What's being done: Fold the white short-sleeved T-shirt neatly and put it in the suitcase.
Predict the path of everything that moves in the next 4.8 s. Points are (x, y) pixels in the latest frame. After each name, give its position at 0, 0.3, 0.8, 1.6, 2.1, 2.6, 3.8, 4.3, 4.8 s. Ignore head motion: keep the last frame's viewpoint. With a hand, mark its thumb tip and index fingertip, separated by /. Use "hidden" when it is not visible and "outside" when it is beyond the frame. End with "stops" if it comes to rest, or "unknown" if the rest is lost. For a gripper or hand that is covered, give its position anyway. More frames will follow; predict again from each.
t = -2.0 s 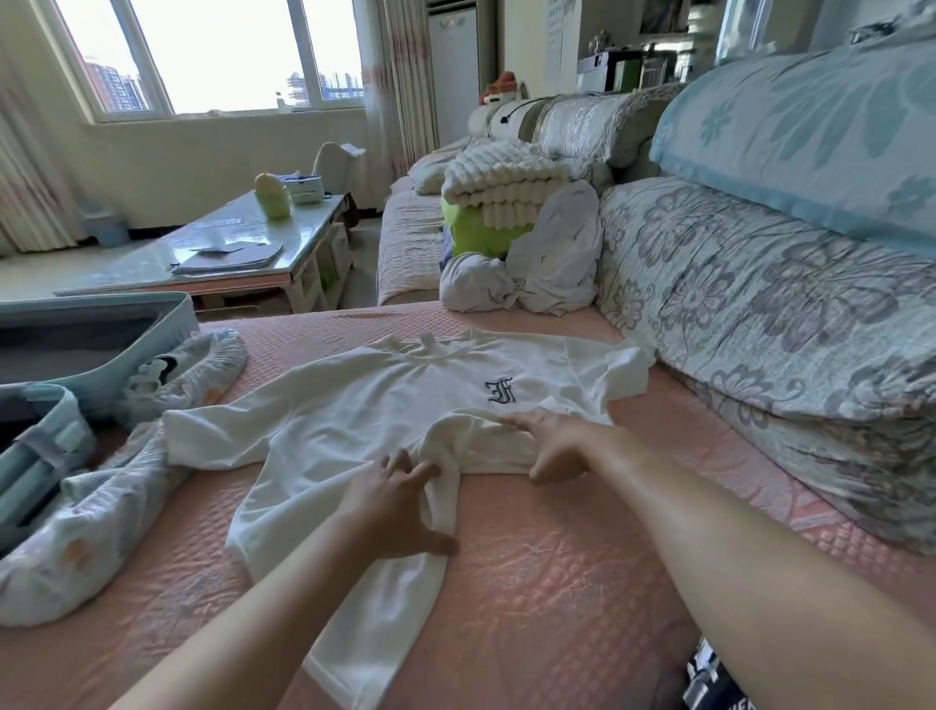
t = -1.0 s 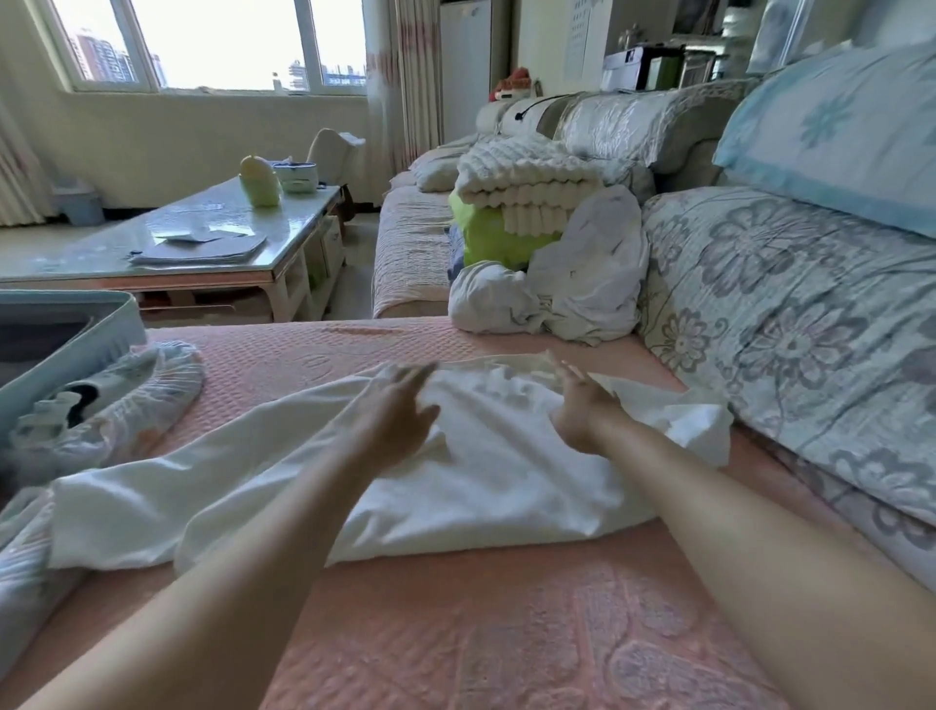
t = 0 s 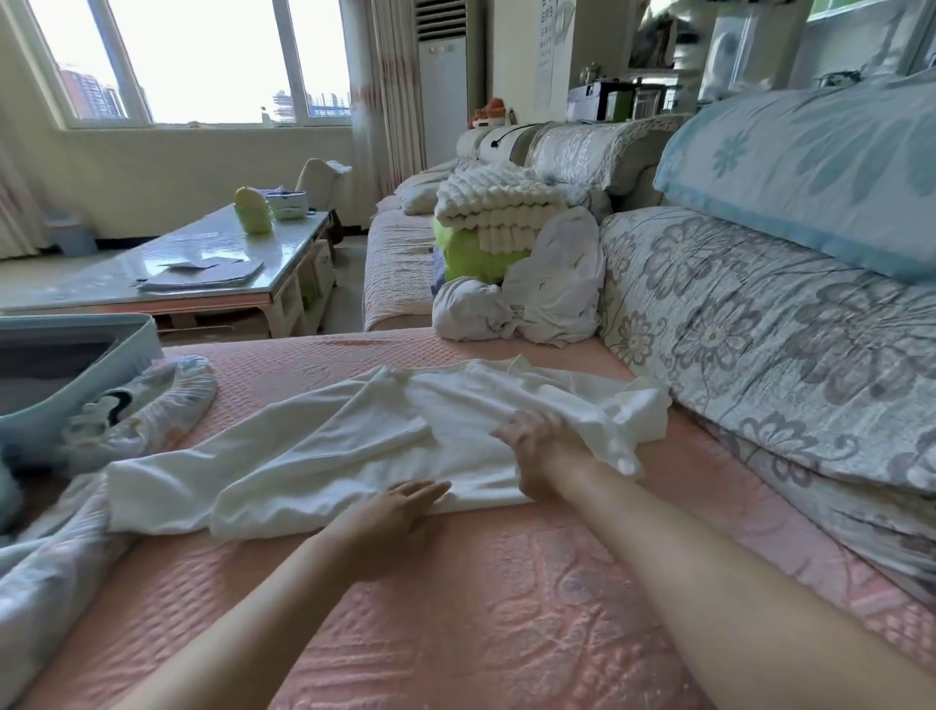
white short-sleeved T-shirt: (409, 444) (410, 443) (394, 448) (366, 472) (397, 465) (397, 450) (443, 436) (402, 428) (382, 457)
left hand: (435, 512)/(451, 475) (266, 495)/(253, 471) (221, 501)/(246, 474) (241, 411)/(253, 403) (350, 444)/(341, 418) (495, 406)/(492, 384) (660, 480)/(643, 429) (504, 401)/(508, 397) (357, 453)/(341, 402)
right hand: (525, 461)/(490, 424) (422, 534)/(387, 473) (410, 505)/(398, 511) (340, 388)/(332, 340) (418, 426)/(420, 403) (520, 379)/(537, 367) (632, 388)/(626, 380) (537, 312)/(533, 311) (449, 421)/(428, 405)

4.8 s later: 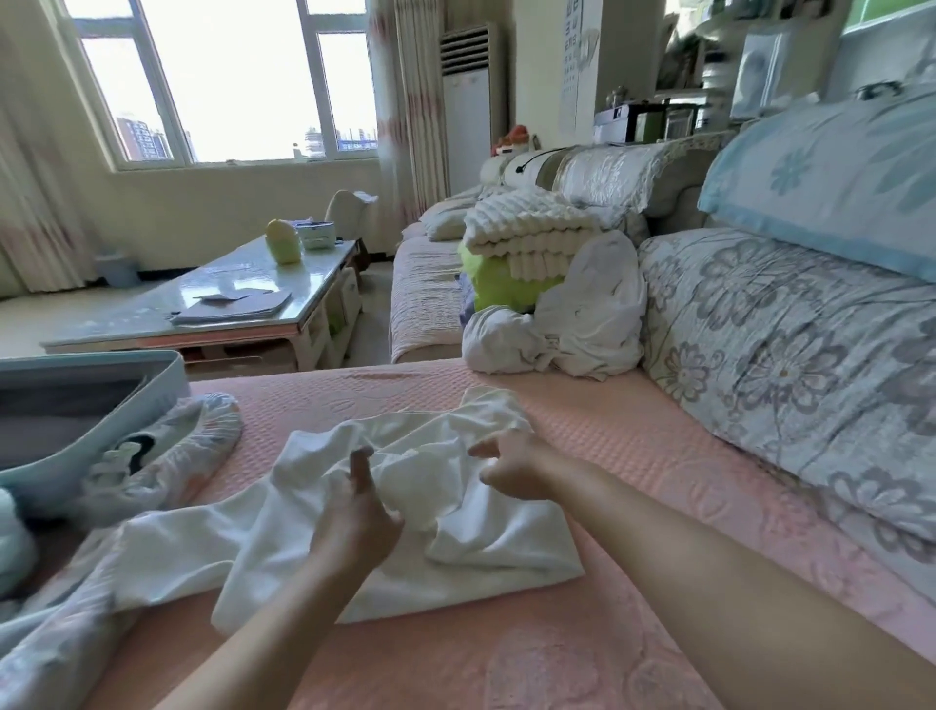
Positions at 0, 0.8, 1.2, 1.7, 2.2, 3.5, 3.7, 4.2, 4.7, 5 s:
white short-sleeved T-shirt: (417, 512) (385, 495) (384, 509) (451, 603) (441, 598) (400, 598) (399, 603) (395, 599) (410, 580) (378, 588)
left hand: (389, 507)/(372, 450) (448, 594)/(461, 515) (443, 591)/(439, 594) (441, 509)/(463, 516) (409, 472)/(400, 475) (306, 495)/(315, 474) (343, 530)/(326, 548) (328, 575)/(324, 577) (403, 616)/(394, 551) (344, 658)/(350, 575)
right hand: (490, 472)/(465, 453) (531, 616)/(474, 531) (547, 578)/(530, 575) (532, 505)/(508, 498) (516, 490)/(514, 454) (436, 534)/(437, 489) (439, 538)/(440, 494) (432, 595)/(435, 543) (425, 646)/(439, 560) (391, 628)/(402, 558)

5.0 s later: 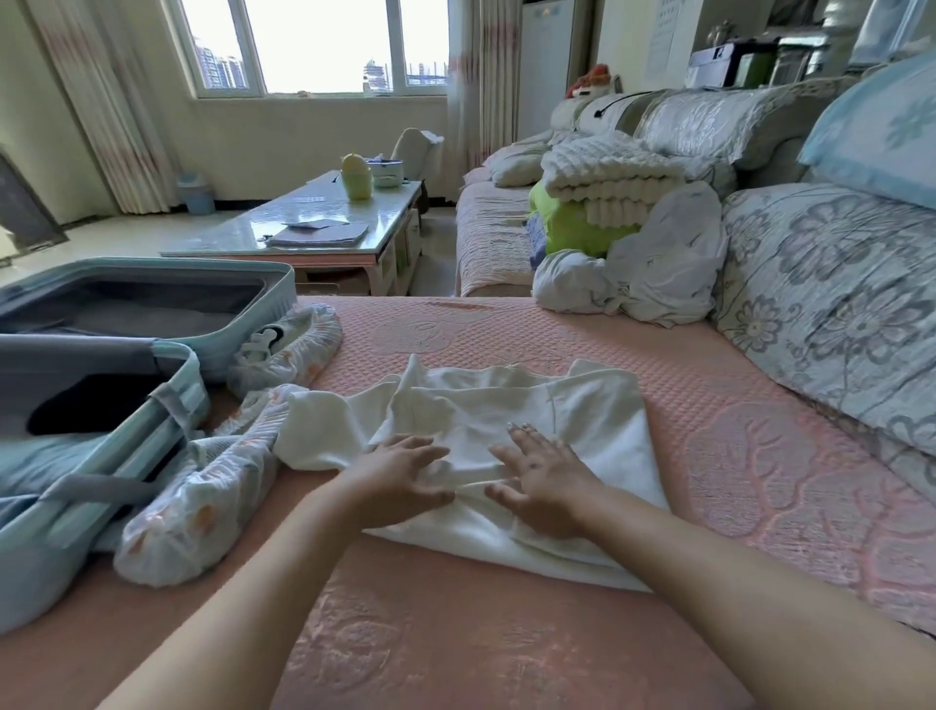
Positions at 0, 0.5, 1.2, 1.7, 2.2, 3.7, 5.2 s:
white short-sleeved T-shirt: (475, 454) (489, 450) (570, 461) (568, 480) (577, 477) (582, 485) (579, 467)
left hand: (453, 494)/(452, 443) (372, 469)/(391, 462) (564, 486)/(619, 495) (491, 464)/(502, 435) (600, 399)/(597, 331) (553, 386)/(540, 352) (728, 529)/(703, 444)
right hand: (486, 482)/(491, 439) (453, 516)/(447, 471) (608, 440)/(584, 418) (552, 472)/(538, 425) (658, 441)/(706, 401) (612, 372)/(619, 374) (707, 432)/(701, 419)

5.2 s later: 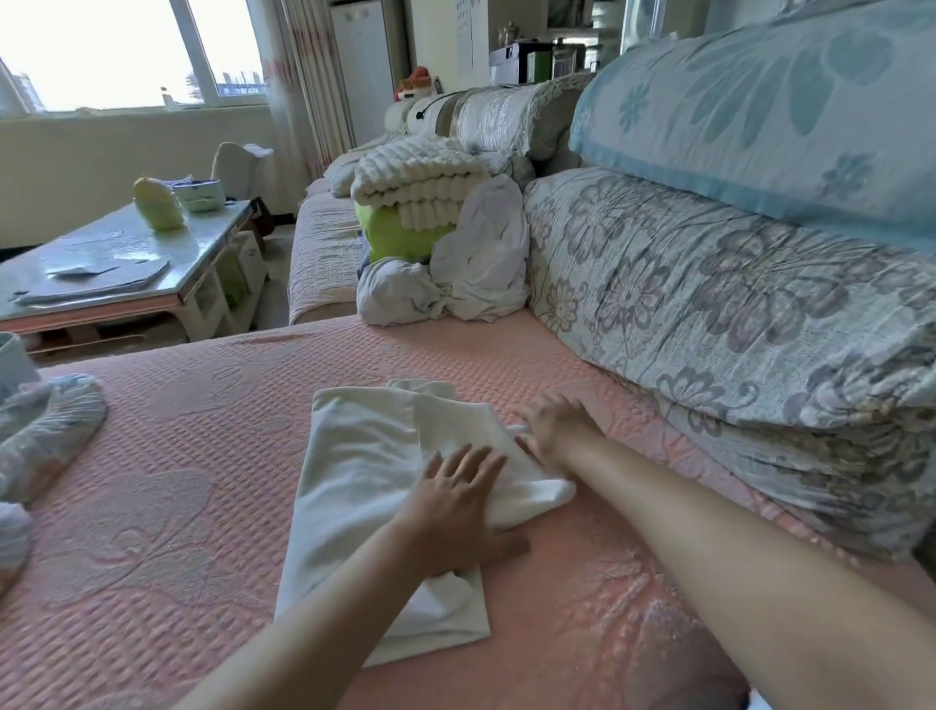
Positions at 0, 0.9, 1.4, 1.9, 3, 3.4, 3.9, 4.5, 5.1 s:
white short-sleeved T-shirt: (388, 505) (394, 494) (392, 524) (387, 529) (367, 504) (369, 496) (376, 475) (382, 468) (380, 462)
left hand: (526, 537)/(505, 447) (534, 467)/(539, 471) (352, 486)/(352, 502) (334, 512)/(373, 504) (313, 621)/(346, 573) (355, 670)/(368, 498) (308, 457)/(310, 410) (381, 494)/(394, 456) (357, 527)/(351, 491)
right hand: (514, 430)/(512, 415) (557, 421)/(548, 412) (402, 361)/(388, 361) (385, 494)/(383, 446) (437, 569)/(386, 541) (431, 512)/(430, 515) (402, 424)/(417, 415) (402, 470)/(381, 453) (442, 504)/(415, 489)

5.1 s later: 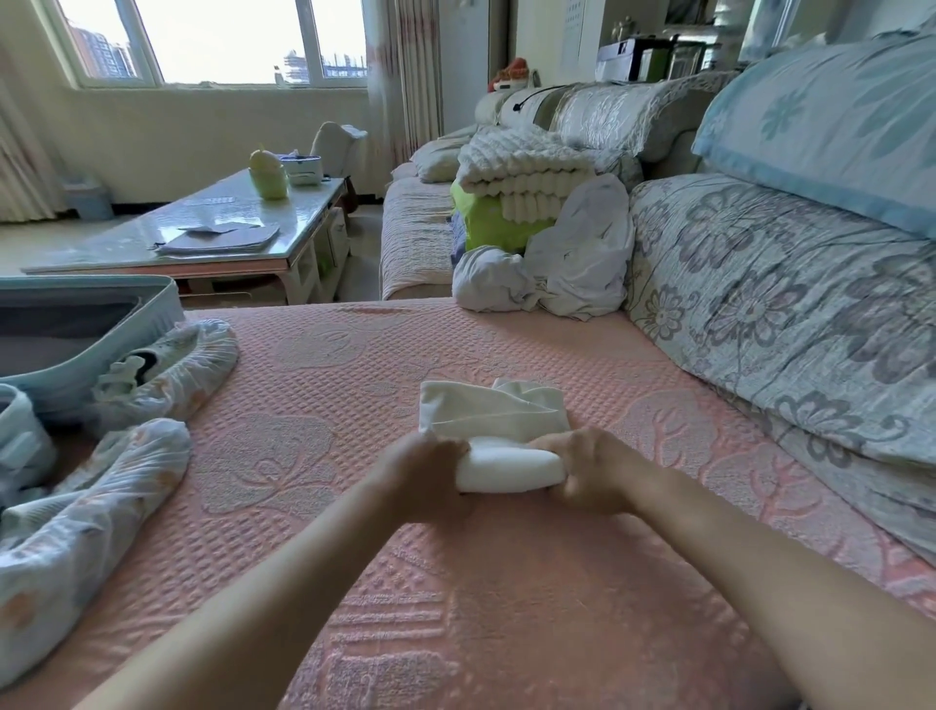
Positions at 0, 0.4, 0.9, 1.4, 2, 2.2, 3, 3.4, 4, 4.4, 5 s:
white short-sleeved T-shirt: (494, 436) (502, 449) (501, 446) (494, 444) (478, 435) (435, 449) (247, 534) (258, 552) (243, 541) (193, 479) (268, 534)
left hand: (471, 492)/(463, 459) (461, 423)/(438, 403) (506, 422)/(501, 400) (479, 423)/(470, 387) (441, 447)/(465, 398) (390, 451)/(424, 405) (183, 554)/(211, 484) (210, 500)/(183, 474) (182, 514)/(187, 472) (142, 524)/(142, 464) (268, 581)/(255, 481)
right hand: (551, 485)/(523, 466) (545, 433)/(556, 422) (516, 419)/(505, 394) (514, 424)/(509, 396) (522, 450)/(489, 397) (475, 454)/(453, 416) (224, 492)/(227, 467) (237, 516)/(242, 465) (221, 544)/(229, 479) (257, 488)/(246, 445) (263, 586)/(270, 474)

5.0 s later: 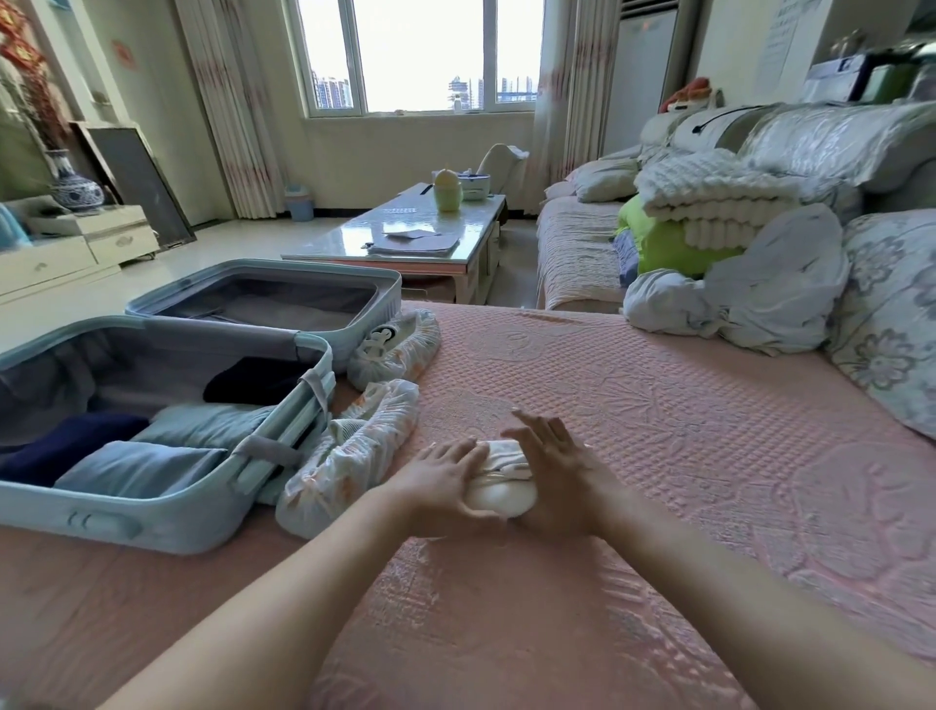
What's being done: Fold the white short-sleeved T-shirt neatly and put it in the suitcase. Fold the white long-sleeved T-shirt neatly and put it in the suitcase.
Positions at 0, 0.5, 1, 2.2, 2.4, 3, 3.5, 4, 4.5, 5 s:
white short-sleeved T-shirt: (500, 480) (466, 423) (172, 315) (124, 367) (120, 377) (126, 358) (146, 364) (148, 364) (121, 345) (176, 330)
left hand: (502, 516)/(486, 439) (434, 451)/(459, 407) (164, 357)/(193, 314) (107, 382)/(117, 385) (114, 362)/(94, 361) (110, 349)/(109, 328) (157, 354)/(148, 342) (162, 363)/(146, 344) (194, 320)/(195, 316) (499, 286)/(500, 294)
right hand: (501, 517)/(504, 435) (502, 443)/(477, 404) (240, 342)/(225, 316) (177, 348)/(177, 335) (167, 368)/(176, 359) (176, 372)/(158, 340) (179, 377)/(174, 349) (180, 380)/(180, 355) (221, 348)/(210, 343) (532, 311)/(527, 313)

